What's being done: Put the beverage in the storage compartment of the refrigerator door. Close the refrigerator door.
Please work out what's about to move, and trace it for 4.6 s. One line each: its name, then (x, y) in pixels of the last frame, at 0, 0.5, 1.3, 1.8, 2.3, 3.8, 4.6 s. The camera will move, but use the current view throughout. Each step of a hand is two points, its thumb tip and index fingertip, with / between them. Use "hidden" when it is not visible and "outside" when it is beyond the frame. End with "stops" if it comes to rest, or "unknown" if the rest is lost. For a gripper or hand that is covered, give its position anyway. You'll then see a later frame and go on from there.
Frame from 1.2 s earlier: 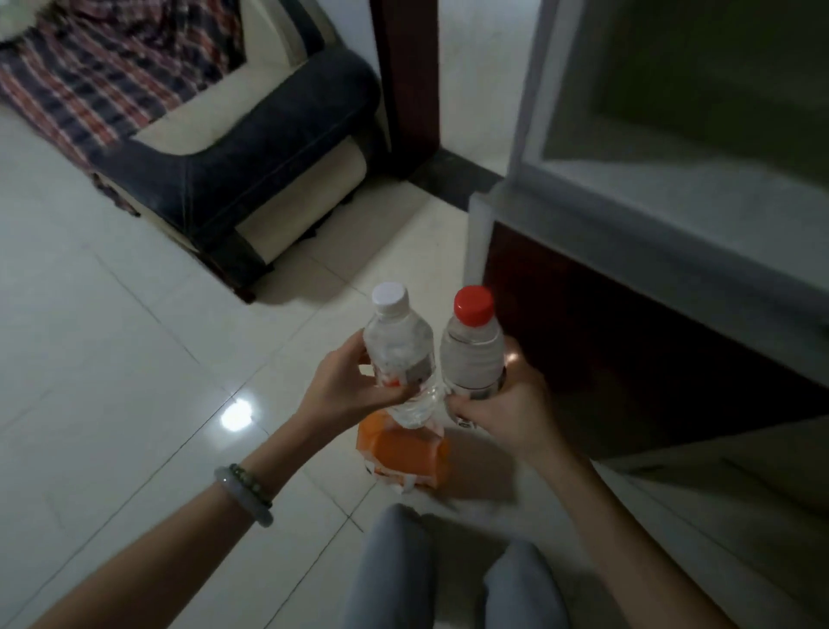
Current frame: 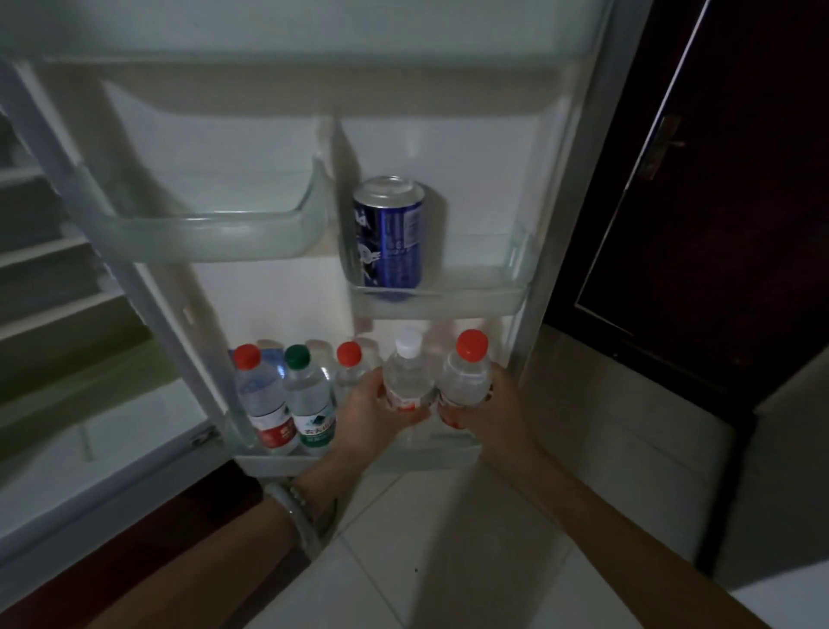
clear bottle with white cap: (408, 381) (402, 399) (392, 390) (392, 390) (392, 390) hidden hidden
water bottle with red cap: (464, 380) (448, 405) (439, 394) (439, 394) (439, 394) hidden hidden
refrigerator door: (343, 220) (343, 220) (343, 220) (343, 220) (325, 368) outside outside
left hand: (432, 412)/(406, 373) (434, 409)/(399, 384) (423, 466)/(415, 413) (458, 499)/(457, 437) (428, 584)/(436, 507) outside outside
right hand: (436, 405)/(452, 374) (426, 425)/(446, 390) (457, 424)/(475, 372) (495, 475)/(499, 418) (522, 587)/(531, 506) outside outside

